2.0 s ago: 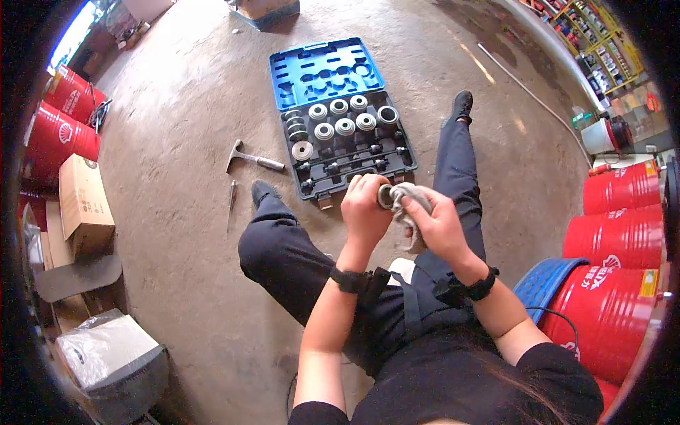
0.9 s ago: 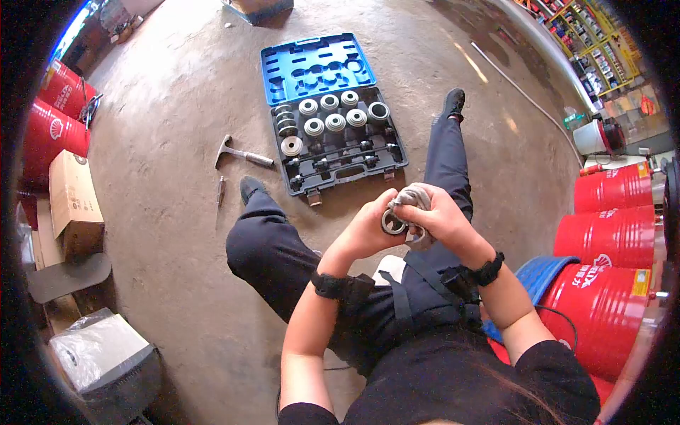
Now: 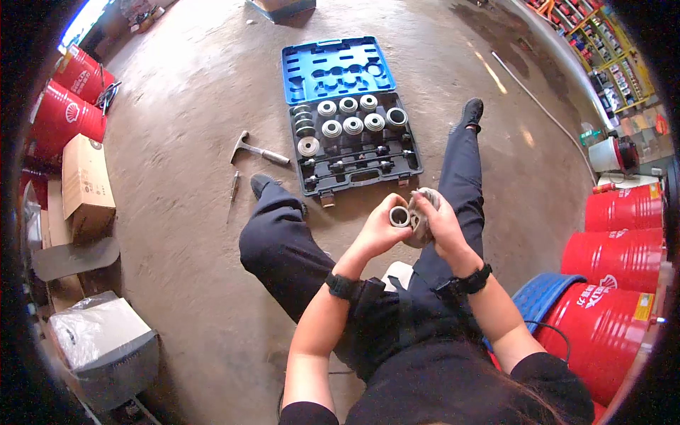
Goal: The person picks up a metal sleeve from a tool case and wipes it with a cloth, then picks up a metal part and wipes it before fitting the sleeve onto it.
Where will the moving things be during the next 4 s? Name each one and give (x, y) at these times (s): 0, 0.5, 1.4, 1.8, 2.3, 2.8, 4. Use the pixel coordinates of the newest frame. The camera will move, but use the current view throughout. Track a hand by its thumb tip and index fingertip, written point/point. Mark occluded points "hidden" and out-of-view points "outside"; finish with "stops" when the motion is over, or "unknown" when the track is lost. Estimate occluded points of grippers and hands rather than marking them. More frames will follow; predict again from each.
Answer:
grey wiping cloth: (422, 216) (415, 201) hidden hidden (334, 101) hidden hidden
small metal sleeve: (399, 217) (397, 199) (349, 103) stops
large metal sleeve: (326, 109) (326, 109) (326, 109) (326, 109) (326, 109) (323, 108) (379, 217)
nested set of metal sleeves: (326, 107) (326, 107) (326, 107) (326, 107) (326, 107) (323, 106) (381, 216)
left hand: (413, 231)/(410, 207) (400, 201)/(388, 188) (360, 147)/(355, 144) (374, 157)/(368, 153) (376, 178)/(370, 177) (377, 187)/(371, 185) (398, 205)/(398, 193)
right hand: (418, 194)/(414, 197) (400, 198)/(400, 190) (347, 99)/(347, 96) (349, 134)/(350, 133) (327, 111)/(326, 106) (324, 115)/(325, 109) (385, 211)/(388, 211)

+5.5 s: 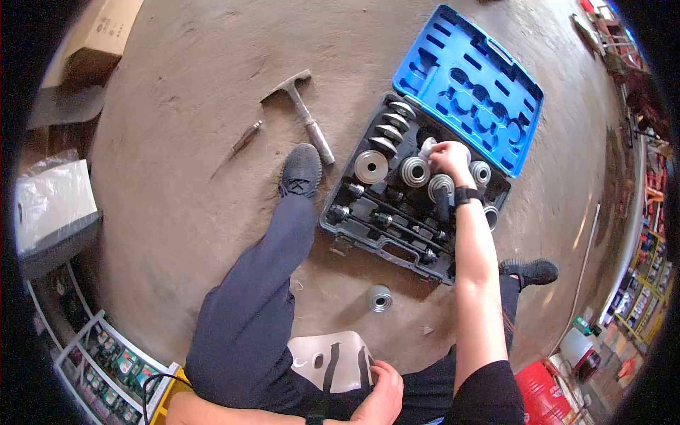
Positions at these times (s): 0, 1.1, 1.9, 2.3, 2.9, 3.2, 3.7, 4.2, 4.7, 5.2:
grey wiping cloth: (428, 148) (436, 145) (431, 276) (429, 317) (420, 384) (413, 417) outside outside outside outside
large metal sleeve: (379, 299) (379, 299) (379, 299) (377, 302) (391, 315) (442, 389) outside (395, 394) (389, 383) (384, 378)
left hand: (384, 392)/(385, 369) (390, 394)/(391, 369) (385, 391)/(388, 372) (375, 393)/(381, 378) (392, 384)/(395, 372) (409, 415)/(401, 393) outside (391, 404)/(411, 401) (392, 395)/(409, 390) (385, 395)/(402, 387)
right hand: (432, 153)/(432, 146) (439, 149)/(439, 149) (448, 264)/(437, 258) (366, 314)/(393, 310) (398, 334)/(396, 330) (438, 415)/(433, 395) outside outside outside unknown

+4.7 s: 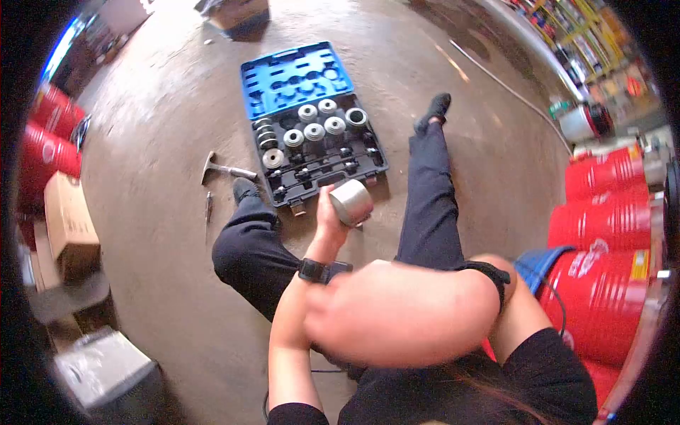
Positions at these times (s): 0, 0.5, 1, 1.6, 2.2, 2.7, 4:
grey wiping cloth: (397, 250) (386, 367) (371, 182) (391, 169) (345, 180) (351, 215) (342, 186)
large metal sleeve: (351, 202) (344, 202) (345, 204) (353, 201) (346, 206) (360, 215) (344, 205)
left hand: (331, 184)/(353, 183) (326, 188)/(347, 186) (321, 189)/(345, 185) (328, 187)/(351, 187) (353, 200)/(354, 181) (342, 191)/(356, 199) (321, 185)/(345, 184)
right hand: (355, 335)/(342, 317) (380, 420)/(359, 411) (396, 175)/(381, 166) (413, 161)/(392, 156) (338, 215)/(333, 194) (342, 186)/(348, 192) (318, 237)/(326, 193)

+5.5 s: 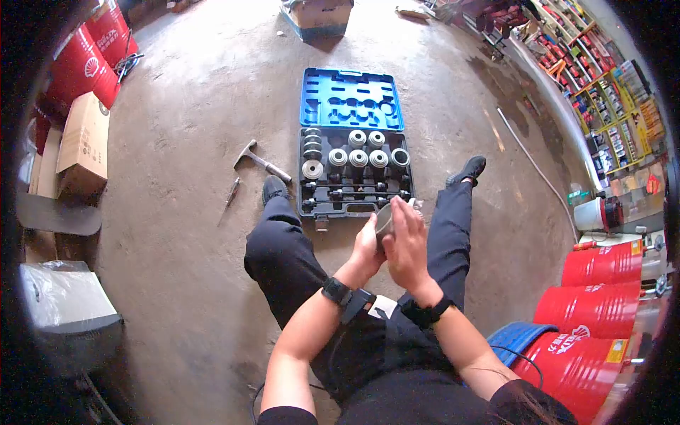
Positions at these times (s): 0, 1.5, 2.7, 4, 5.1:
grey wiping cloth: (414, 206) (401, 243) (399, 232) (412, 243) (419, 243)
large metal sleeve: (386, 222) (397, 225) (398, 225) (410, 227) (416, 245)
left hand: (372, 213)/(394, 213) (382, 212)/(385, 212) (389, 215)/(386, 211) (409, 230)/(397, 218) (408, 245)/(413, 230)
right hand: (385, 235)/(395, 204) (409, 222)/(408, 205) (413, 222)/(412, 215) (430, 224)/(426, 218) (424, 229)/(418, 223)

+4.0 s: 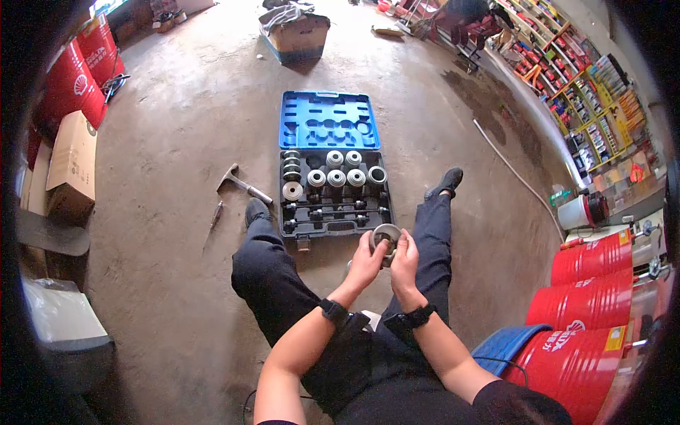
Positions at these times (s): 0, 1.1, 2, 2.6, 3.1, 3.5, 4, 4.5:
grey wiping cloth: (389, 255) (395, 254) (416, 245) (413, 250) (399, 258) (406, 249) (401, 255) (398, 255)
large metal sleeve: (386, 240) (392, 256) (388, 251) (384, 250) (383, 256) (382, 252) (379, 250) (376, 249)
left hand: (384, 243)/(373, 232) (384, 257)/(389, 242) (382, 258)/(388, 243) (376, 251)/(377, 243) (377, 253)/(382, 248) (375, 248)/(381, 242) (368, 245)/(374, 239) (368, 243)/(370, 237)
right hand: (404, 235)/(401, 230) (398, 240)/(393, 236) (432, 228)/(412, 223) (427, 234)/(413, 232) (391, 250)/(396, 240) (400, 248)/(404, 243) (394, 251)/(399, 248) (390, 250)/(396, 247)

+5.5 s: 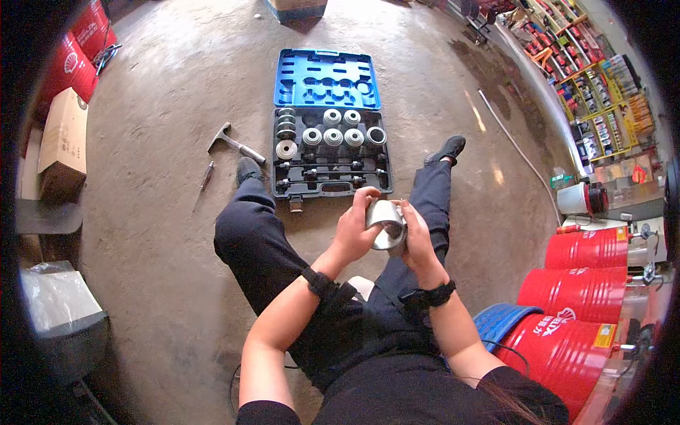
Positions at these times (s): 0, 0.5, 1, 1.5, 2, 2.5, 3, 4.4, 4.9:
grey wiping cloth: (398, 243) (426, 209) (419, 206) (389, 191) (385, 190) (399, 222) hidden (396, 213) (387, 224)
large metal sleeve: (386, 224) (402, 213) (393, 211) (374, 203) (370, 199) (381, 205) (365, 214) (366, 225) (370, 217)
left hand: (381, 223)/(378, 191) (388, 215)/(397, 195) (373, 194)/(392, 195) (370, 195)/(375, 188) (369, 190)/(375, 186) (356, 178)/(388, 191) (345, 183)/(377, 194) (341, 179)/(373, 205) (341, 178)/(372, 196)
right hand: (409, 201)/(390, 202) (438, 198)/(429, 197) (439, 189)/(421, 188) (399, 183)/(394, 170) (389, 186)/(391, 169) (417, 197)/(401, 201) (406, 215)/(392, 211) (410, 192)/(385, 188) (387, 206)/(388, 198)

